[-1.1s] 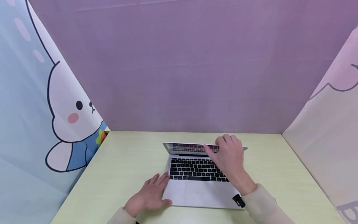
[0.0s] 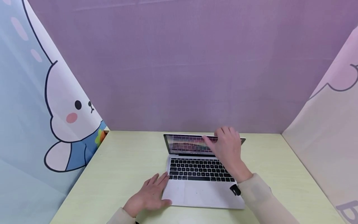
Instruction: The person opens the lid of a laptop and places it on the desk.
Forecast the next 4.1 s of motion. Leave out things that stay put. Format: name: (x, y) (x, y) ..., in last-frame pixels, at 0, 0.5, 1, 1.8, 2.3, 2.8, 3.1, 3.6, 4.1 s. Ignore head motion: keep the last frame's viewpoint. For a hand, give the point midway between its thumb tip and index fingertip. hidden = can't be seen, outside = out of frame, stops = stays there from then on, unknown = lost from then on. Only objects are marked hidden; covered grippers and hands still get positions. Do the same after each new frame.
right hand: (209, 139) (208, 134) (208, 130) (207, 126) (207, 126) (207, 124) (206, 123) stops

